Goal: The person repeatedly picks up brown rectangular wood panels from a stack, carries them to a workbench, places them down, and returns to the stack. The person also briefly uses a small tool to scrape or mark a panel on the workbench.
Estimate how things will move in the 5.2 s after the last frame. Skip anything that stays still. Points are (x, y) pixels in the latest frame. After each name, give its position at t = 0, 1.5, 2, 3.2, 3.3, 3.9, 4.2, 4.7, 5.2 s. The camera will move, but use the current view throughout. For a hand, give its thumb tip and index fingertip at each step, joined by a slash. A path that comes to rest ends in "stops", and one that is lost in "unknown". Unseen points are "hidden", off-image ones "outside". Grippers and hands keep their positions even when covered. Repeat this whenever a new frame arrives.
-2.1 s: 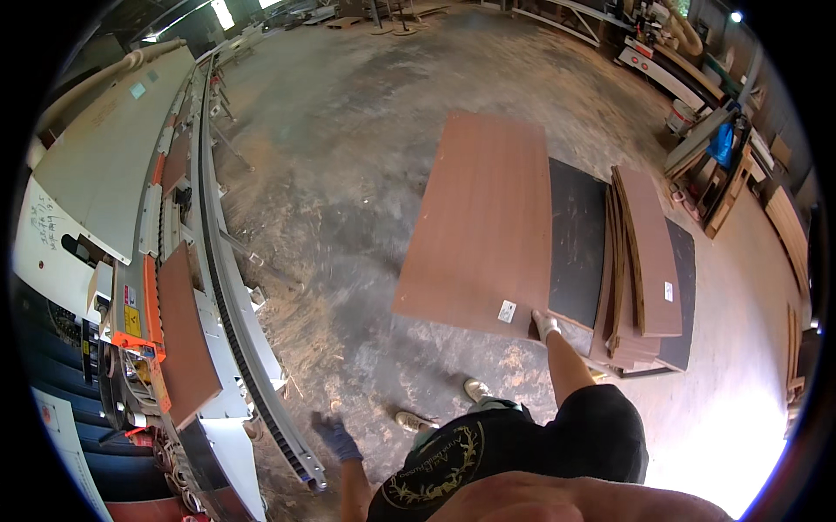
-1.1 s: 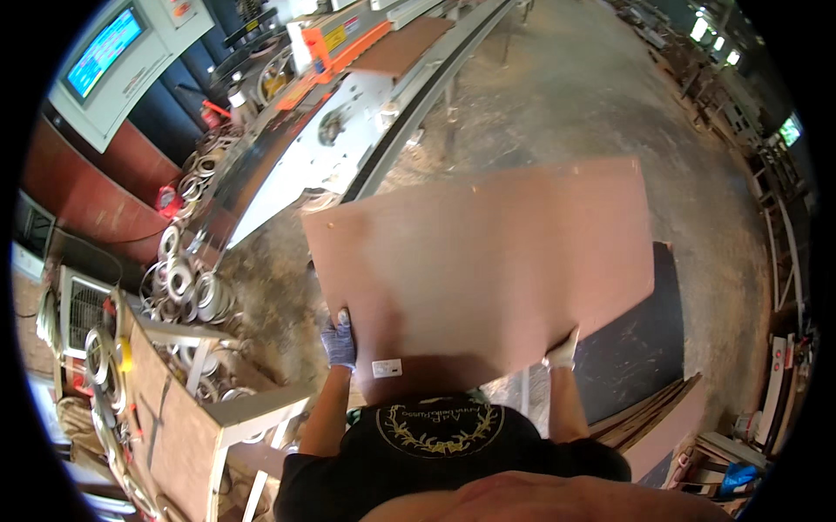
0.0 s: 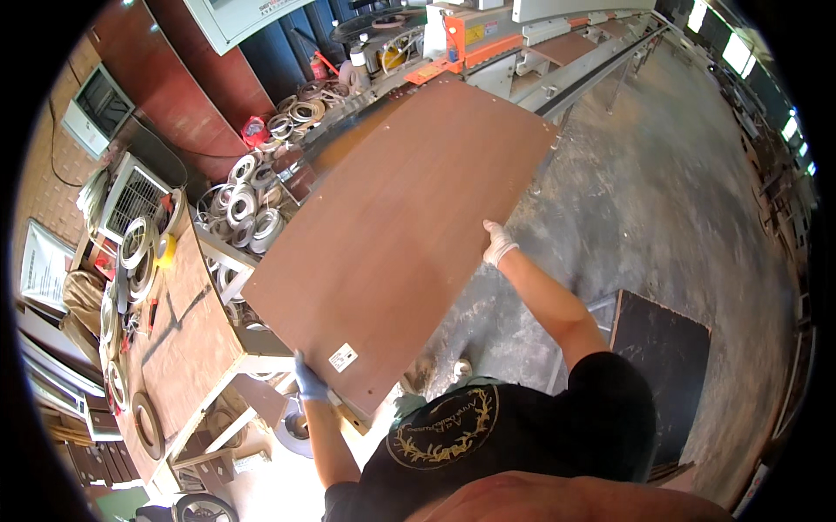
large brown wood panel with white label: (402, 228) (398, 157) (439, 119) (439, 119) (439, 119) (439, 119) (439, 119) hidden hidden
left hand: (303, 353)/(316, 342) (311, 240)/(328, 243) (416, 294)/(418, 299) (513, 227)/(508, 230) (549, 194)/(546, 198) (581, 163)/(579, 166) (597, 130)/(595, 133) (647, 104)/(646, 106) (647, 104)/(644, 103)
right hand: (483, 218)/(478, 217) (461, 207)/(456, 208) (487, 437)/(487, 438) (622, 305)/(620, 309) (610, 314)/(609, 319) (669, 182)/(669, 185) (667, 171)/(666, 176) (682, 180)/(682, 183) (688, 127)/(689, 130)

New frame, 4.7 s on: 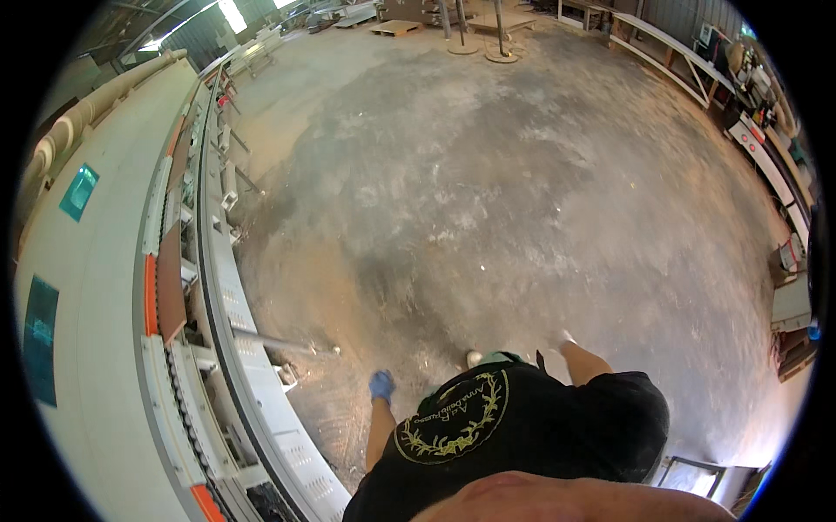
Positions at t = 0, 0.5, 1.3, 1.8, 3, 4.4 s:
left hand: (372, 377)/(376, 380) (346, 325)/(344, 330) (325, 195)/(325, 199) (296, 144)/(295, 150) (268, 113)/(269, 114) (255, 88)/(255, 89)
right hand: (533, 346)/(532, 340) (413, 235)/(416, 232) (360, 117)/(362, 120) (382, 129)/(385, 129) (323, 86)/(324, 88) (292, 74)/(294, 76)

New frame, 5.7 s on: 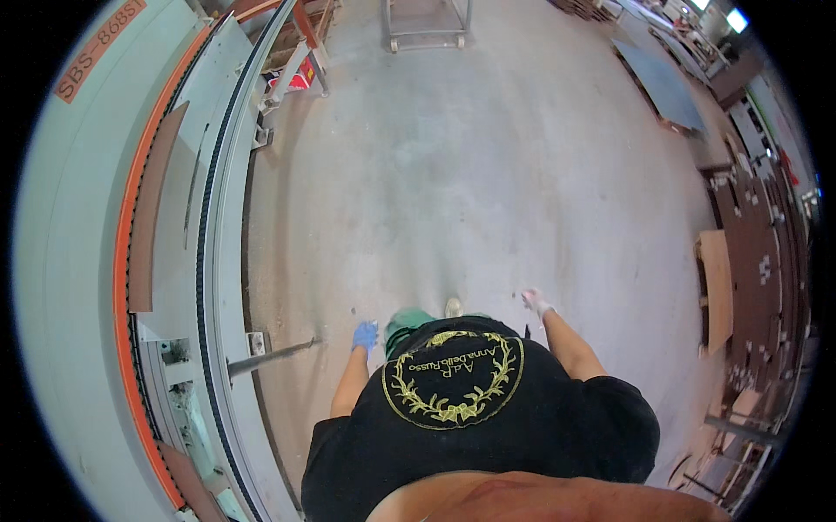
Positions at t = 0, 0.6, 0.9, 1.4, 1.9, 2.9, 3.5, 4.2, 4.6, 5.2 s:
left hand: (367, 324)/(370, 330) (345, 214)/(341, 224) (353, 109)/(352, 116) (342, 126)/(338, 131) (324, 52)/(322, 56) outside (283, 2)/(290, 4) outside outside outside
right hand: (512, 293)/(513, 293) (480, 190)/(482, 194) (494, 173)/(496, 179) (431, 52)/(434, 56) (407, 35)/(411, 41) outside outside outside/(447, 4) outside outside

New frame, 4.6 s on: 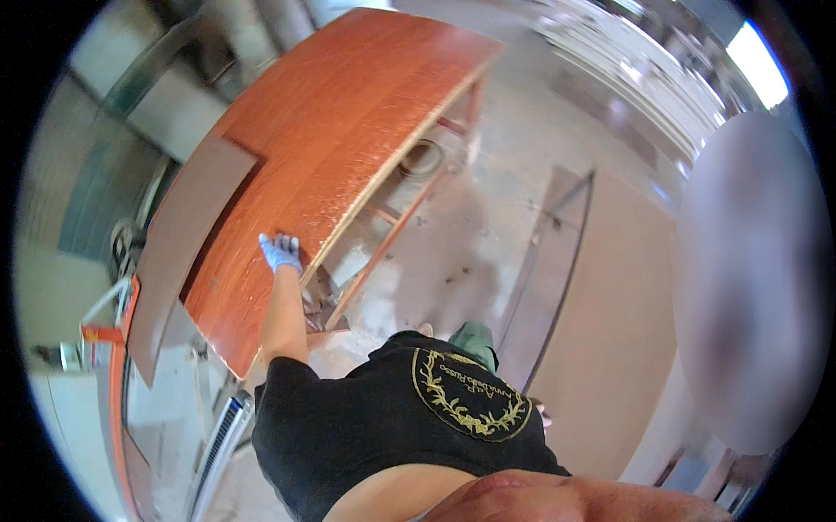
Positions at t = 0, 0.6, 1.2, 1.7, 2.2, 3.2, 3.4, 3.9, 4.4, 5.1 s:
long brown wood panel with drilled holes: (180, 241) (180, 241) (174, 239) (201, 216) (334, 159) (353, 169) (350, 170) (343, 184) (435, 60) (435, 60)
long brown wood panel: hidden (103, 371) (103, 371) (103, 371) (103, 371) (103, 371) (103, 371) (195, 193) (230, 192) (374, 149)
left hand: (257, 238)/(271, 237) (256, 230)/(261, 230) (233, 177)/(237, 180) (269, 165)/(278, 166) (378, 119)/(365, 124) (279, 252)/(283, 260) (303, 269)/(306, 274) (326, 276)/(327, 279) (325, 294)/(327, 296) (351, 261)/(355, 258)
right hand: (540, 410)/(548, 421) (573, 221)/(582, 214) (455, 111)/(452, 105) (408, 86)/(403, 87) (406, 67)/(401, 59) (370, 98)/(361, 90) (347, 107)/(340, 100) (236, 167)/(245, 169) (335, 159)/(335, 168) (454, 75)/(454, 59)

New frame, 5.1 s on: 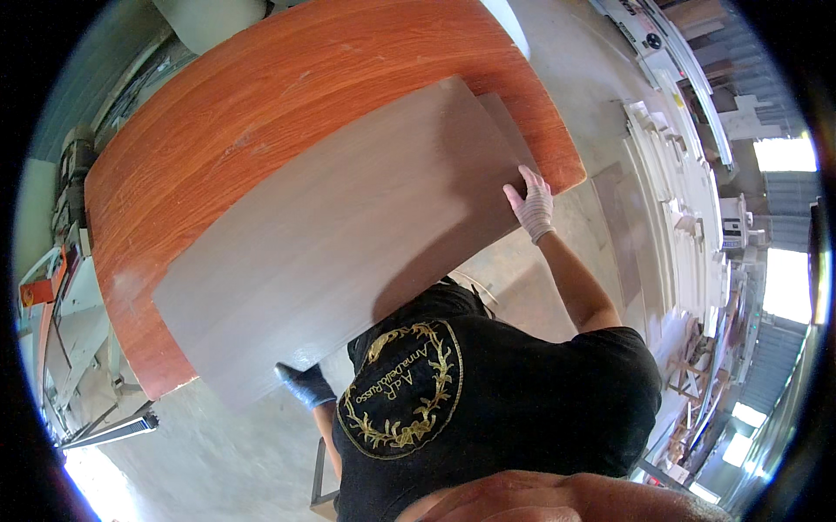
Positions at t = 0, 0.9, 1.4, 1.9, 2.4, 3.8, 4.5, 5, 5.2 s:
long brown wood panel: (353, 235) (398, 223) (395, 229) (397, 218) (386, 221) (379, 237) (313, 302) (295, 292) (296, 290)
left hand: (275, 368)/(282, 349) (290, 381)/(295, 364) (291, 384)/(296, 366) (289, 382)/(293, 364) (285, 378)/(289, 360) (276, 372)/(278, 337) (285, 372)/(288, 334) stops
right hand: (508, 188)/(524, 166) (447, 91)/(452, 82) (437, 105)/(436, 92) (449, 77)/(448, 74) (432, 88)/(429, 85) (508, 60)/(493, 58) (544, 90)/(534, 81) (523, 75)/(513, 66) (518, 72)/(507, 64)

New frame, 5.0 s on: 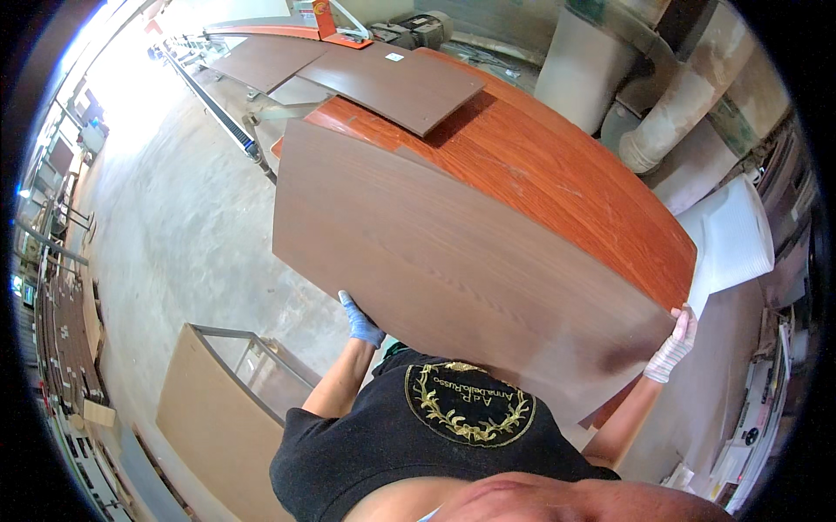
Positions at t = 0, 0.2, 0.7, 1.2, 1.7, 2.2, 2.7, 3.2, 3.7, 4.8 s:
large brown wood panel with white label: (265, 63) (265, 63) (265, 63) (265, 63) (265, 63) (265, 63) (265, 63) (265, 63) (346, 61) (337, 97)
long brown wood panel: (457, 261) (455, 262) (455, 262) (500, 233) (502, 222) (427, 157) (406, 151) (423, 136) stops
black utility knife: hidden hidden hidden hidden hidden hidden hidden hidden (386, 232) (377, 300)
left hand: (340, 291)/(374, 279) (337, 293)/(370, 279) (335, 287)/(368, 274) (408, 185)/(416, 185) (447, 224)/(447, 213) (317, 210)/(321, 207) (318, 200)/(327, 213) (324, 84)/(323, 71) (372, 47)/(369, 41) (341, 257)/(353, 264)
right hand: (688, 313)/(686, 305) (686, 309)/(684, 300) (676, 307)/(673, 300) (641, 345)/(640, 342) (607, 340)/(610, 339) (458, 269)/(465, 266) (422, 247)/(419, 245) (474, 117)/(471, 124) (403, 221)/(404, 229) (366, 300)/(384, 288)

